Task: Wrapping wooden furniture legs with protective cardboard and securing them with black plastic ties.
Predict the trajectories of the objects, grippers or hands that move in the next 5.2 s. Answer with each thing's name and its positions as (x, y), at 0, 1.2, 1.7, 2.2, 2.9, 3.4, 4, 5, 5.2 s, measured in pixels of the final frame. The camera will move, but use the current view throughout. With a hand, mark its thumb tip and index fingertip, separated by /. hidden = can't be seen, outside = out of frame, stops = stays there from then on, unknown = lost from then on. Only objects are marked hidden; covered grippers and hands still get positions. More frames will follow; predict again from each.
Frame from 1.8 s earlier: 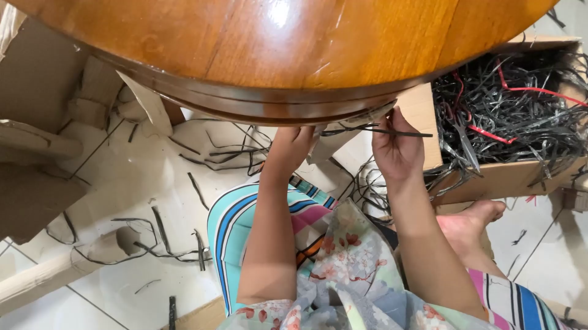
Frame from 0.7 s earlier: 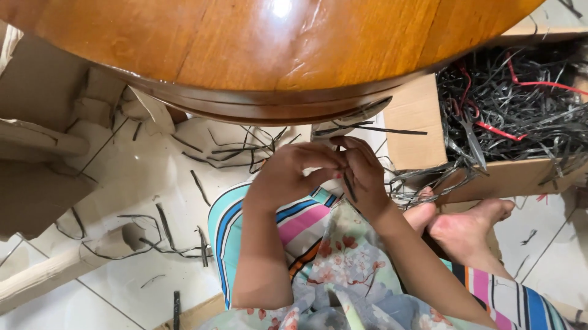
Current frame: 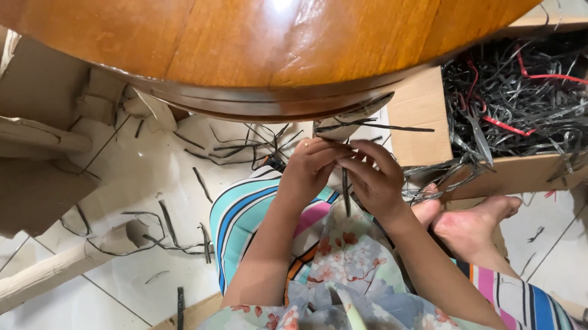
black plastic tie: (345, 179) (323, 143) (324, 140) (306, 110) (314, 122) (324, 115) (326, 111) (326, 120) (328, 123)
left hand: (341, 154)/(353, 155) (309, 140)/(311, 157) (325, 143)/(326, 146) (298, 114)/(304, 117) (258, 114)/(270, 118) (305, 121)/(314, 133) (326, 122)/(320, 123) (318, 126)/(317, 124) (325, 126)/(323, 121)
right hand: (345, 159)/(337, 157) (345, 157)/(339, 157) (341, 149)/(338, 144) (328, 115)/(326, 115) (343, 124)/(340, 130) (355, 101)/(358, 107) (349, 126)/(349, 126) (344, 142)/(342, 139) (328, 149)/(330, 145)

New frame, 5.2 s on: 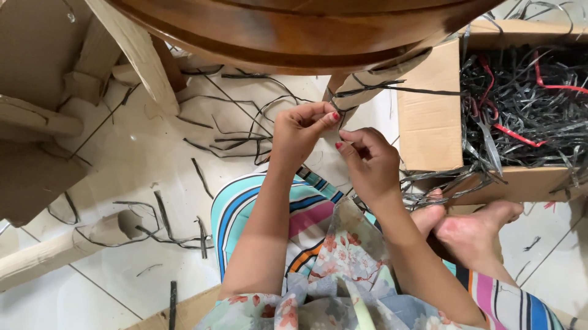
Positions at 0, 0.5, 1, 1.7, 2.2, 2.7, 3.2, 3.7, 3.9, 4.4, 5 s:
left hand: (337, 116)/(334, 112) (341, 117)/(336, 108) (339, 119)/(338, 110) (343, 116)/(340, 111) (340, 121)/(338, 114) (341, 124)/(339, 117) (333, 116)/(337, 118) (334, 118)/(338, 113) (338, 122)/(340, 114) (336, 118)/(333, 113) (319, 113)/(320, 114)
right hand: (339, 141)/(341, 136) (333, 141)/(336, 138) (332, 139)/(333, 136) (358, 122)/(354, 127) (354, 135)/(353, 132) (345, 117)/(355, 109) (337, 120)/(343, 113) (347, 117)/(350, 115) (345, 116)/(356, 111) (342, 119)/(347, 117) (343, 121)/(348, 123)

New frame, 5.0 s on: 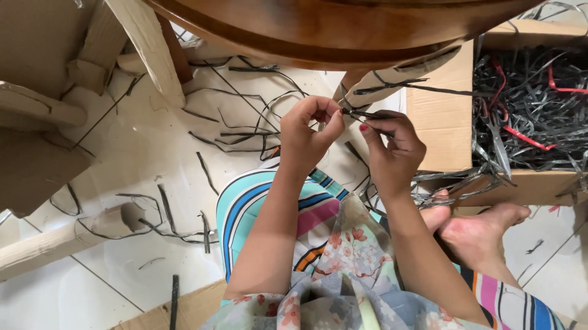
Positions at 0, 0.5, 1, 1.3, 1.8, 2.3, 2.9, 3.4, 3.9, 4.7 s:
black plastic tie: (354, 113) (360, 110) (378, 107) stops
black plastic tie: (356, 154) (356, 154) (356, 154) (363, 159) (434, 133) (454, 99) (393, 99) (343, 77) (336, 116) (370, 148)
left hand: (339, 112)/(340, 114) (339, 100)/(339, 101) (353, 177)/(338, 172) (343, 168)/(327, 161) (350, 135)/(337, 110) (357, 122)/(353, 99) (330, 61)/(335, 48) (318, 64)/(319, 55) (314, 136)/(315, 127) (361, 138)/(364, 139)
right hand: (362, 122)/(368, 123) (378, 120)/(382, 122) (389, 172)/(388, 163) (368, 170)/(372, 171) (436, 119)/(442, 124) (459, 100)/(454, 104) (410, 83)/(402, 81) (396, 81)/(393, 84) (376, 125)/(380, 129) (362, 149)/(362, 148)

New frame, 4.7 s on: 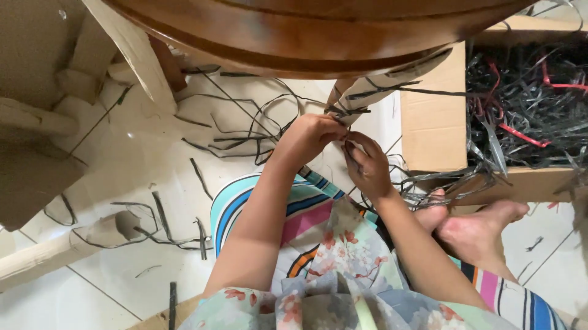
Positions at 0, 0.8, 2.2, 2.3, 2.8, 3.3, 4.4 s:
black plastic tie: (347, 147) (343, 139) (331, 122) (330, 123) (329, 120) (329, 120) (338, 112)
left hand: (341, 136)/(344, 137) (343, 133)/(353, 126) (327, 110)/(323, 112) (329, 109)/(323, 111) (322, 103)/(318, 106) (335, 130)/(335, 126) (313, 99)/(322, 98)
right hand: (344, 147)/(344, 147) (347, 132)/(345, 131) (343, 128)/(340, 126) (342, 129)/(335, 125) (338, 122)/(339, 123) (340, 131)/(337, 129) (360, 105)/(361, 109)

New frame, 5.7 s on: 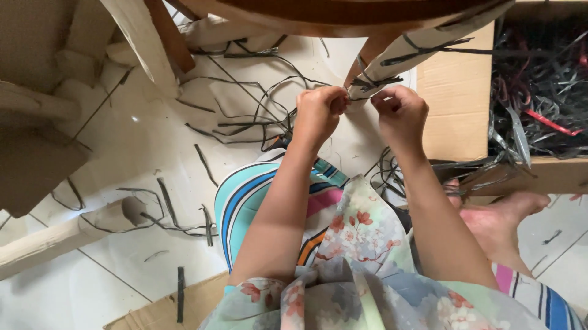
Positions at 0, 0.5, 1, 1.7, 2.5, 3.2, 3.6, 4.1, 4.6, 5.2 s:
black plastic tie: (358, 99) (370, 101) (360, 112) (359, 112) (354, 109) (351, 100) stops
left hand: (339, 106)/(348, 102) (355, 102)/(357, 98) (359, 111)/(356, 101) (361, 113)/(356, 104) (355, 115)/(351, 104) (353, 104)/(350, 101) (344, 105)/(350, 99) (350, 113)/(353, 106) (354, 112)/(353, 104) (349, 112)/(351, 111)
right hand: (375, 99)/(371, 97) (383, 116)/(382, 112) (366, 128)/(369, 124) (365, 117)/(369, 114) (358, 104)/(368, 103) (362, 106)/(360, 104) (358, 119)/(358, 106) (364, 103)/(365, 109) (362, 108)/(360, 113) (362, 107)/(365, 111)

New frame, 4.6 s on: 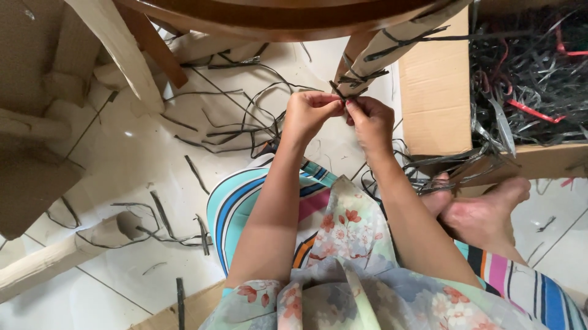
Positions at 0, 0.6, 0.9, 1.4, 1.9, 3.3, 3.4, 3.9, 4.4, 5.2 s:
black plastic tie: (342, 95) (342, 97) (345, 96) (358, 96) stops
bunch of black plastic ties: (406, 170) (406, 170) (406, 170) (406, 170) (406, 170) (450, 168) (449, 166) (451, 180) (461, 146) (472, 141)
left hand: (340, 107)/(339, 99) (335, 107)/(338, 106) (334, 103)/(337, 103) (343, 108)/(337, 100) (357, 144)/(350, 134) (397, 139)/(393, 142) (399, 136)/(394, 142) (398, 155)/(402, 156) (420, 138)/(420, 142) (384, 123)/(392, 119)
right hand: (348, 102)/(347, 107) (348, 101)/(351, 105) (357, 98)/(359, 103) (368, 101)/(370, 99) (379, 184)/(382, 182) (489, 222)/(488, 200) (483, 224)/(483, 201) (488, 245)/(495, 216) (408, 152)/(423, 127) (510, 119)/(492, 166)

